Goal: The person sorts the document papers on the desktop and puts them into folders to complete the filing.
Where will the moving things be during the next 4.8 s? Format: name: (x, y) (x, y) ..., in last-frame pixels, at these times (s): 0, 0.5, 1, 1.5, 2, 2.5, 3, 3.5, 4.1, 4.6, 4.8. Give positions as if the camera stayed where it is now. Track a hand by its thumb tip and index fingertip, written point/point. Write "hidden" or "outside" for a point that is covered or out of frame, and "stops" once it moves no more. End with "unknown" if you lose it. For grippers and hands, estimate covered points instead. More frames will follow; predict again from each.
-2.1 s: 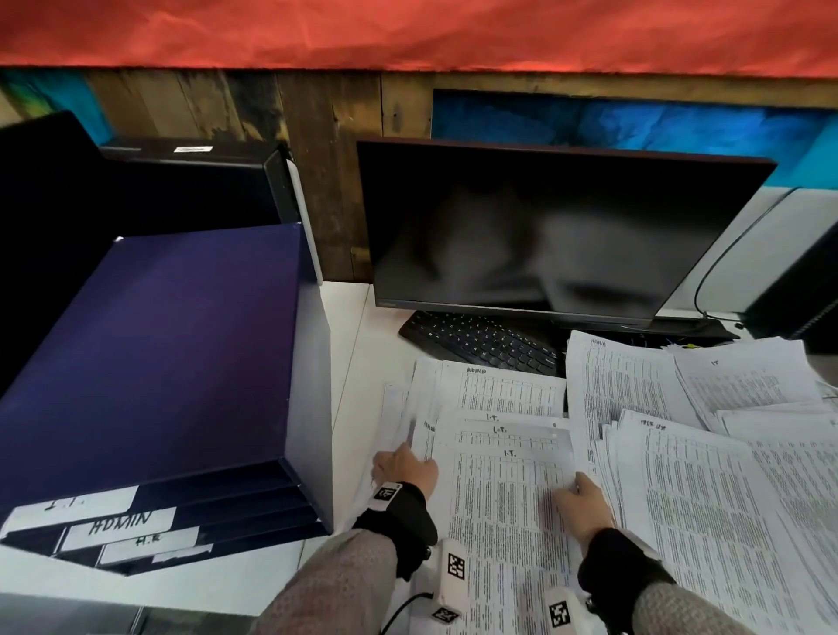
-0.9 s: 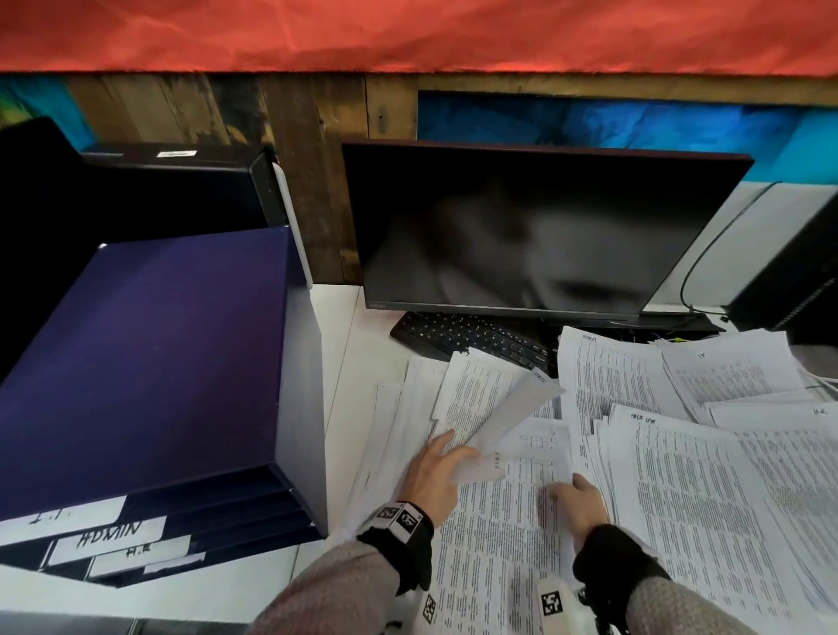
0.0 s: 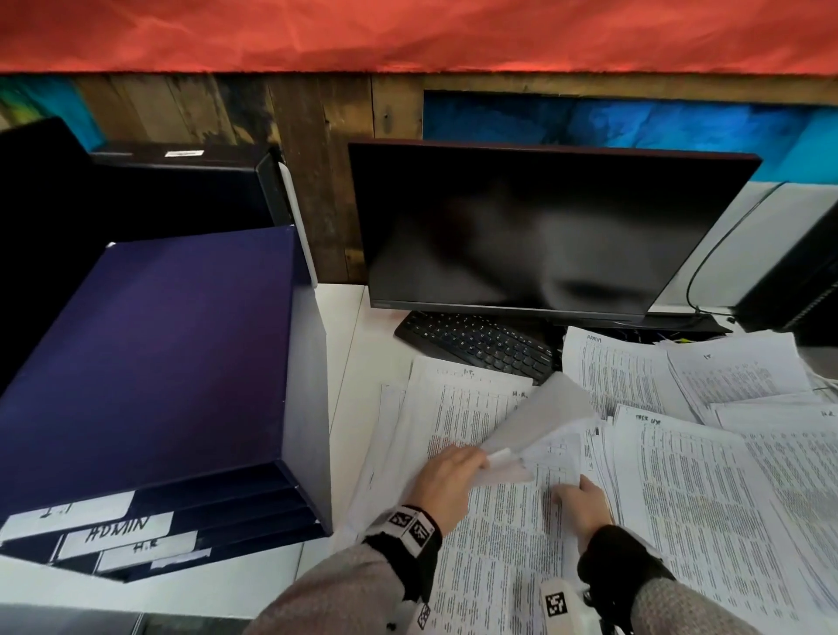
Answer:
bunch of printed sheets marked I.T.: (500, 542) (498, 524) (502, 538) (497, 522) (498, 524) (501, 524) (499, 522) (501, 537) (494, 530) (500, 533) (520, 535)
loose stack of mixed printed sheets: (465, 416) (481, 386) (460, 407) (477, 388) (475, 392) (453, 410) (473, 393) (461, 416) (440, 403) (491, 448) (491, 448)
single printed sheet marked I.T.: hidden hidden hidden hidden hidden hidden hidden (459, 400) (497, 396) (429, 281) (429, 348)
left hand: (464, 474)/(485, 462) (433, 464)/(424, 445) (481, 477)/(473, 414) (443, 452)/(396, 429) (422, 451)/(418, 417) (447, 458)/(451, 453) (440, 459)/(423, 444) (453, 469)/(456, 467) (441, 438)/(463, 411) (375, 330)/(344, 278) (386, 385)/(353, 328)
right hand: (555, 497)/(552, 493) (545, 491)/(539, 482) (545, 491)/(539, 479) (542, 492)/(536, 482) (542, 494)/(537, 483) (543, 495)/(536, 482) (542, 493)/(538, 487) (542, 494)/(537, 486) (544, 495)/(537, 485) (566, 493)/(578, 488) (589, 492)/(600, 488)

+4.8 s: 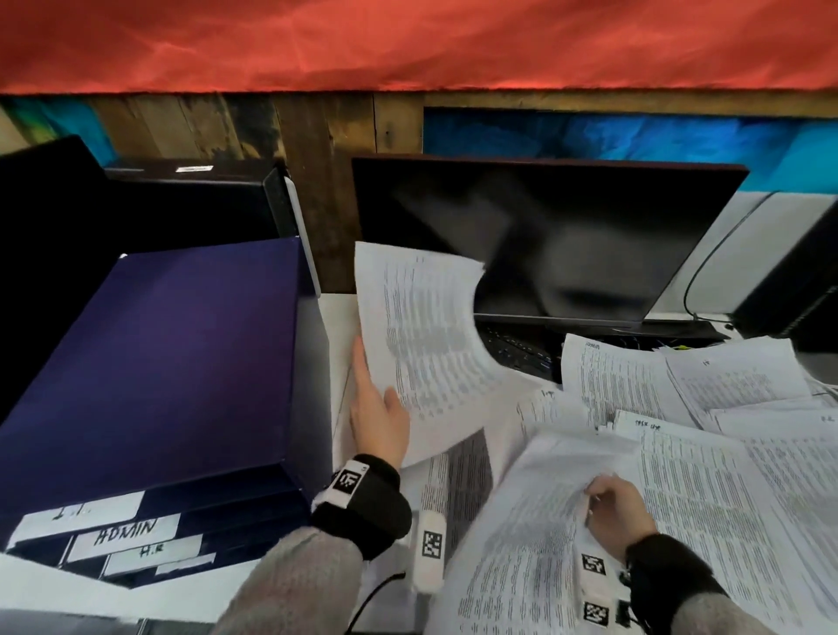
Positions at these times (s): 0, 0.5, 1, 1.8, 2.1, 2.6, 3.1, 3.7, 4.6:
bunch of printed sheets marked I.T.: (521, 539) (497, 515) (489, 539) (497, 520) (498, 533) (502, 545) (509, 533) (511, 595) (516, 542)
loose stack of mixed printed sheets: (478, 458) (507, 374) (489, 388) (478, 385) (458, 411) (471, 425) (476, 412) (482, 442) (479, 423)
single printed sheet marked I.T.: (429, 354) (427, 405) (488, 506) hidden hidden hidden hidden hidden hidden
left hand: (388, 391)/(356, 334) (403, 471)/(402, 424) (430, 490)/(437, 450) (409, 468)/(400, 453) (445, 473)/(455, 462) (464, 487)/(468, 478) (457, 447)/(455, 464) (496, 464)/(510, 482) (458, 471)/(452, 486)
right hand: (589, 496)/(600, 492) (560, 480)/(571, 462) (523, 473)/(539, 460) (543, 510)/(547, 505) (553, 508)/(561, 515) (554, 513)/(546, 505) (559, 515)/(568, 518) (565, 513)/(553, 510) (563, 510)/(568, 515)

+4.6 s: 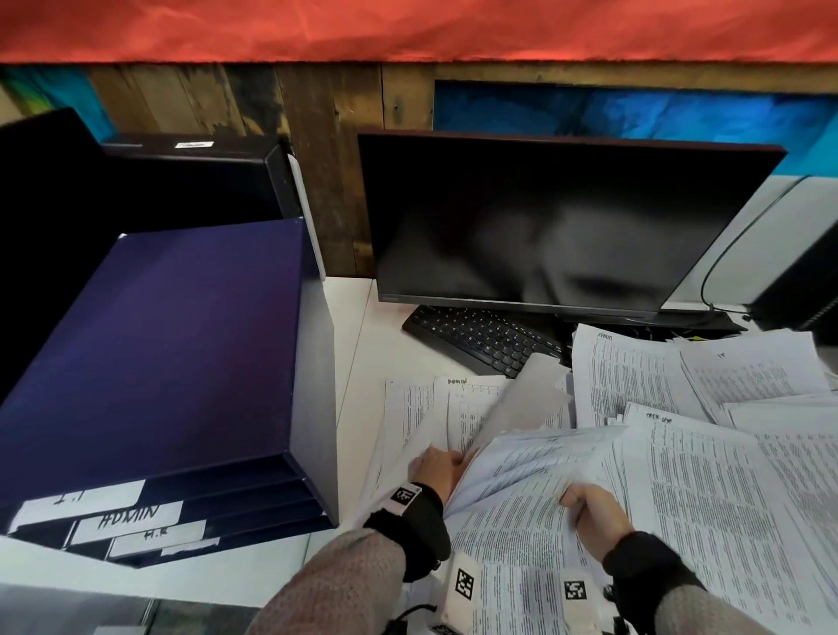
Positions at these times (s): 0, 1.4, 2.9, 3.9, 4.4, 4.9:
bunch of printed sheets marked I.T.: (521, 534) (508, 560) (513, 547) (513, 572) (509, 553) (504, 534)
loose stack of mixed printed sheets: (487, 416) (492, 425) (490, 408) (493, 440) (509, 461) (498, 409)
left hand: (463, 461)/(457, 475) (437, 463)/(474, 443) (450, 426)/(459, 433) (500, 463)/(505, 452) (533, 516)/(523, 466) (432, 398)/(458, 411)
right hand: (570, 503)/(576, 510) (565, 480)/(583, 485) (567, 511)/(574, 497) (557, 505)/(562, 494) unknown

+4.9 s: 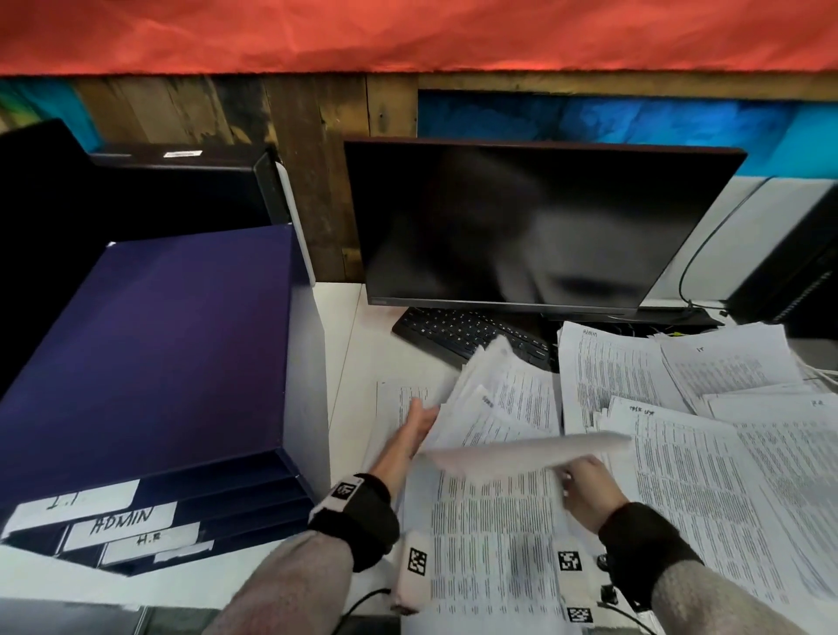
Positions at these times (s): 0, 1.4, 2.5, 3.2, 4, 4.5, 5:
bunch of printed sheets marked I.T.: (495, 526) (474, 383) (645, 396) (676, 345) (738, 388) (732, 361) (732, 361)
loose stack of mixed printed sheets: (487, 406) (464, 401) stops
stack of printed sheets marked H.R.: (792, 474) (792, 474) (792, 474) (810, 518) (801, 516) (789, 476) (789, 476)
bunch of printed sheets marked ADMIN: hidden hidden (609, 430) (609, 430) (609, 430) (609, 430) (528, 464)
left hand: (421, 395)/(447, 408) (428, 405)/(417, 384) (627, 394)/(635, 399) (676, 355)/(654, 334) (736, 409)/(705, 397) (530, 403)/(540, 405) (422, 451)/(404, 439)
right hand: (553, 468)/(555, 462) (506, 407)/(508, 385) (743, 417)/(719, 387) outside outside (707, 402)/(695, 371) (512, 495)/(501, 450)

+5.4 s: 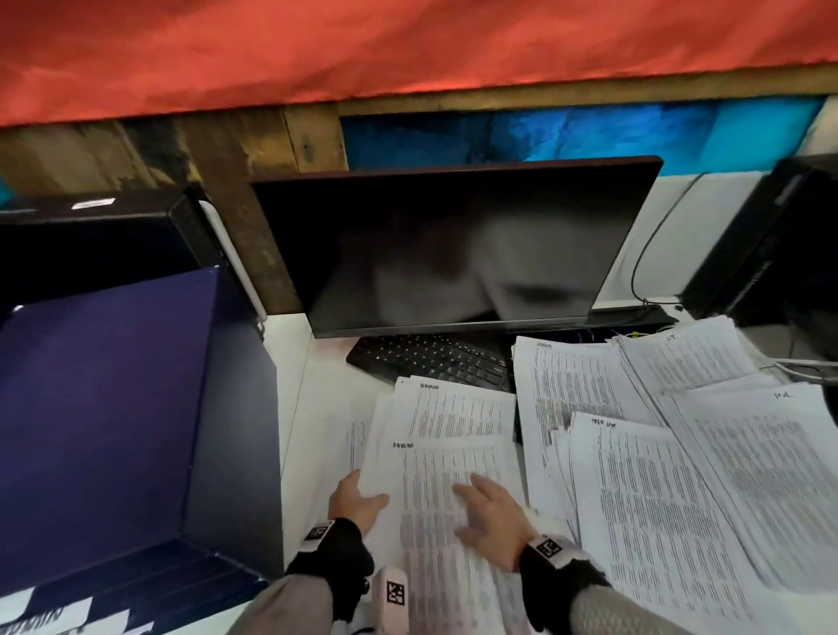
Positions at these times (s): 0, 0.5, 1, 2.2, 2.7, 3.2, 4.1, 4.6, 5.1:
loose stack of mixed printed sheets: (439, 419) (439, 419) (439, 419) (405, 436) (400, 440) (400, 440) (400, 440) (420, 446) (421, 457)
bunch of printed sheets marked ADMIN: (443, 530) (401, 539) (455, 531) (423, 549) (439, 558) (427, 547) (443, 560) (445, 574) (455, 582)
left hand: (387, 500)/(374, 481) (348, 502)/(321, 478) (358, 478)/(338, 469) (320, 489)/(316, 465) (328, 497)/(331, 480) (363, 484)/(355, 475) (337, 483)/(304, 469) (375, 524)/(379, 511) (370, 468)/(389, 492)
right hand: (456, 526)/(454, 477) (434, 508)/(456, 492) (528, 509)/(520, 509) (490, 506)/(484, 495) (494, 507)/(488, 492) (471, 501)/(472, 482) (478, 524)/(475, 514) (493, 523)/(506, 515) (494, 529)/(489, 515)

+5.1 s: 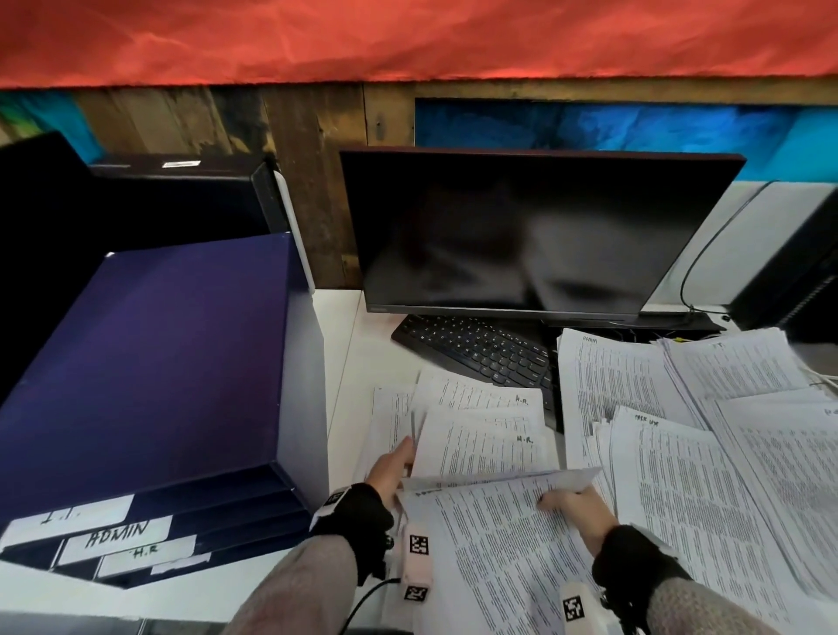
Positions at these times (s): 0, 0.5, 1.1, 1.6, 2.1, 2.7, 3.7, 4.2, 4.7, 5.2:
loose stack of mixed printed sheets: (471, 429) (487, 399) (487, 399) (487, 399) (477, 413) (471, 429) (482, 427) (480, 433) (492, 434) (475, 424)
bunch of printed sheets marked ADMIN: (498, 550) (491, 522) (529, 581) (489, 518) (488, 528) (492, 546) (496, 537) (495, 549) (496, 550) (507, 534)
single printed sheet marked ADMIN: (426, 439) (431, 350) (481, 476) hidden hidden hidden hidden hidden hidden hidden
single printed sheet: hidden hidden hidden hidden hidden hidden hidden (448, 414) (457, 414) (404, 315)
left hand: (417, 436)/(434, 462) (393, 372)/(400, 352) (408, 444)/(432, 421) (399, 451)/(391, 442) (404, 451)/(411, 431) (428, 472)/(448, 466) (408, 409)/(433, 426) (444, 451)/(430, 452) (432, 431)/(434, 418) (336, 308)/(342, 291)
right hand: (537, 506)/(530, 494) (530, 492)/(524, 477) (574, 443)/(541, 468) (544, 499)/(542, 495) (536, 504)/(546, 501) (536, 505)/(545, 505) (539, 511)/(544, 505) (541, 513)/(545, 508) (536, 501)/(542, 501) (558, 485)/(560, 483)

